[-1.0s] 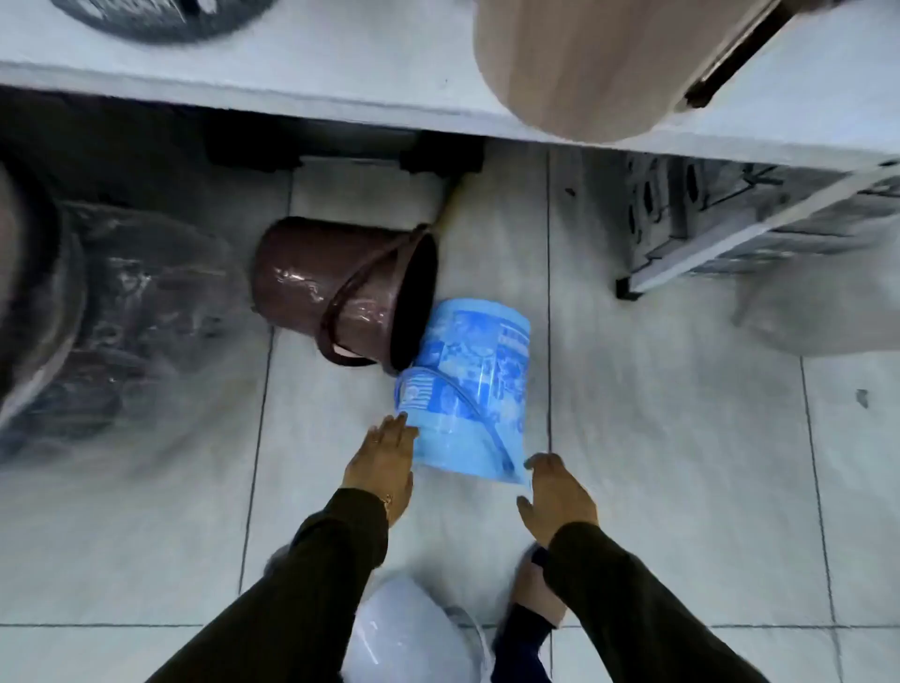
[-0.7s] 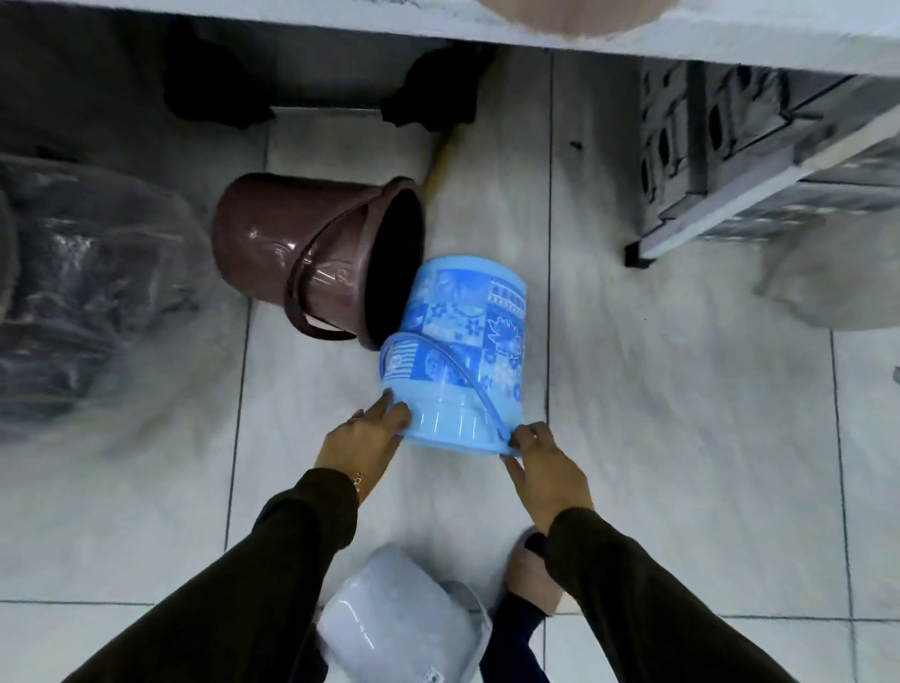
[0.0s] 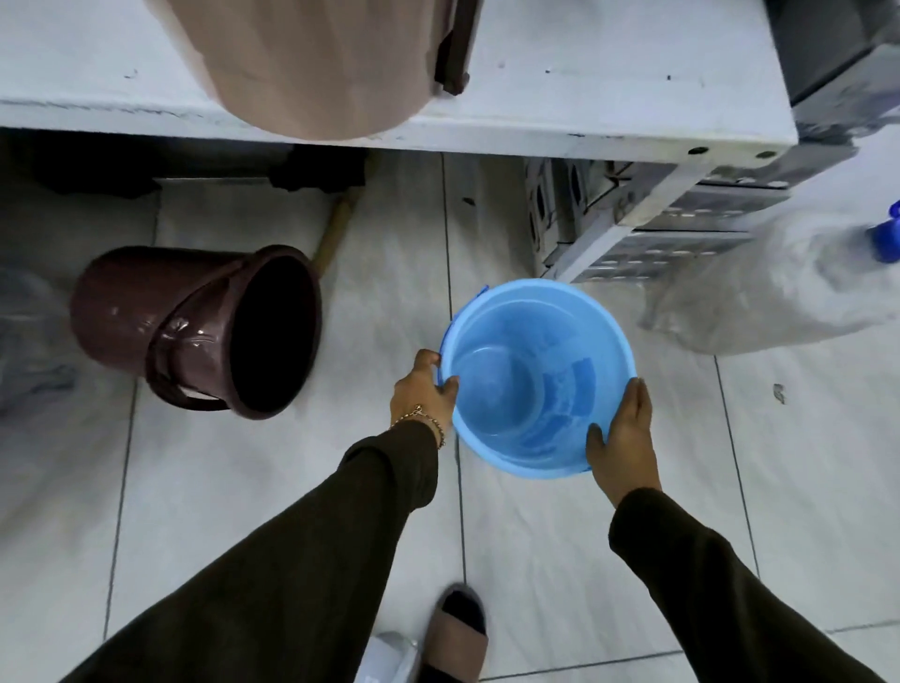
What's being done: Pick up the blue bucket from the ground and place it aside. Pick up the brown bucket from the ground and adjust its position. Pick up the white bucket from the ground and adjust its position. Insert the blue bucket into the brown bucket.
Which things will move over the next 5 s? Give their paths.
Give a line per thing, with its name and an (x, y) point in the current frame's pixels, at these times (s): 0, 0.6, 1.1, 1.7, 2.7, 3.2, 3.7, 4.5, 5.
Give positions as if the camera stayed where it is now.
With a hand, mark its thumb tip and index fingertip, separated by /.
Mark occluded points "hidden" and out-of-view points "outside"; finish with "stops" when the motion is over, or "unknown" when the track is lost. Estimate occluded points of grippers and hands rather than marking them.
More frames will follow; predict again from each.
blue plastic bucket: (536, 377) (529, 379) (529, 379) (529, 379) (529, 379) (529, 379) (529, 379) (458, 469) (48, 368)
dark brown plastic bucket: (200, 328) (193, 324) (183, 324) (181, 366) (164, 381) stops
small white plastic bucket: (385, 660) (385, 660) (385, 660) (385, 660) (340, 643) (375, 573) (392, 597) stops
left hand: (458, 375)/(443, 364) (228, 370)/(251, 338) (58, 324)/(83, 332) (76, 488)/(109, 428) outside outside/(282, 667) (424, 479)/(390, 458) (305, 664)/(272, 611) outside
right hand: (595, 432)/(636, 387) (311, 399)/(335, 344) (132, 415)/(151, 407) (197, 477)/(186, 428) outside/(356, 680) (415, 639)/(420, 563) (581, 456)/(586, 469) (559, 642)/(540, 640) (148, 469)/(163, 443)

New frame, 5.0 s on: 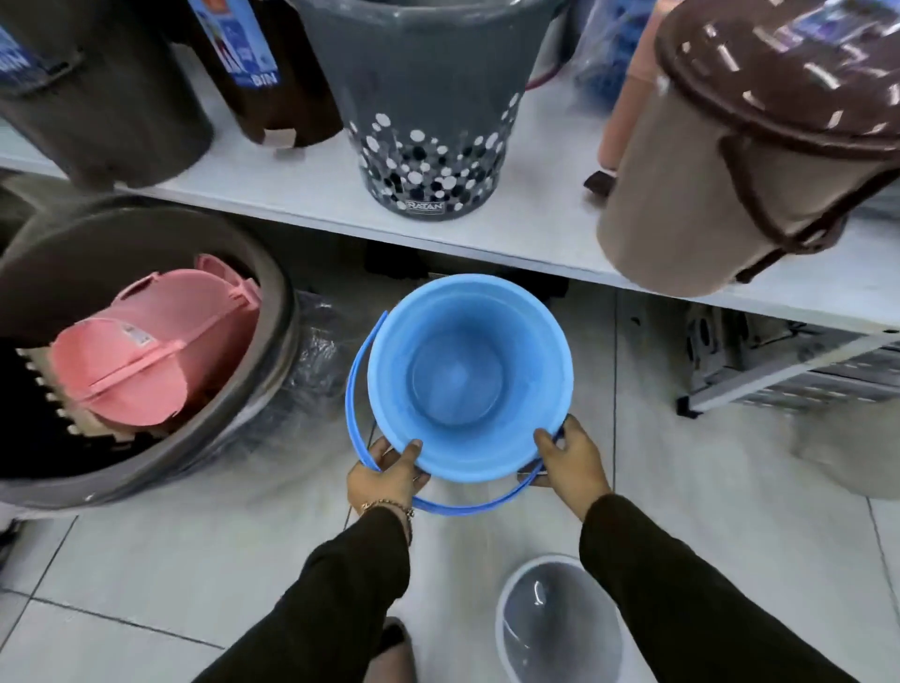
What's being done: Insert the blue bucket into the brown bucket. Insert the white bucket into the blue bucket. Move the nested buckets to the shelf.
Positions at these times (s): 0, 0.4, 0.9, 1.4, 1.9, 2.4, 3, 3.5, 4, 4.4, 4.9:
blue plastic bucket: (470, 377) (437, 398) (431, 404) (431, 404) (431, 404) (431, 404) (431, 404) (428, 419) (432, 381) hidden outside
dark brown plastic bucket: (439, 404) (439, 404) (439, 404) (439, 404) (439, 404) hidden hidden (445, 442) (465, 405) outside outside
small white plastic bucket: (560, 624) (560, 624) (560, 624) (544, 613) (586, 523) (441, 385) (435, 416) (424, 428) (428, 387) outside outside
left hand: (418, 448)/(404, 441) (398, 443)/(382, 442) (446, 531)/(416, 526) (525, 680)/(515, 671) (546, 595)/(540, 582) (402, 439)/(372, 401) (397, 435)/(363, 440) (383, 459)/(354, 449) (333, 488)/(283, 461) unknown
right hand: (534, 437)/(535, 427) (467, 447)/(494, 427) (537, 536)/(565, 515) (592, 677)/(621, 646) (660, 603)/(688, 569) (482, 430)/(513, 403) (461, 437)/(536, 430) (461, 459)/(503, 454) (522, 483)/(599, 423) unknown

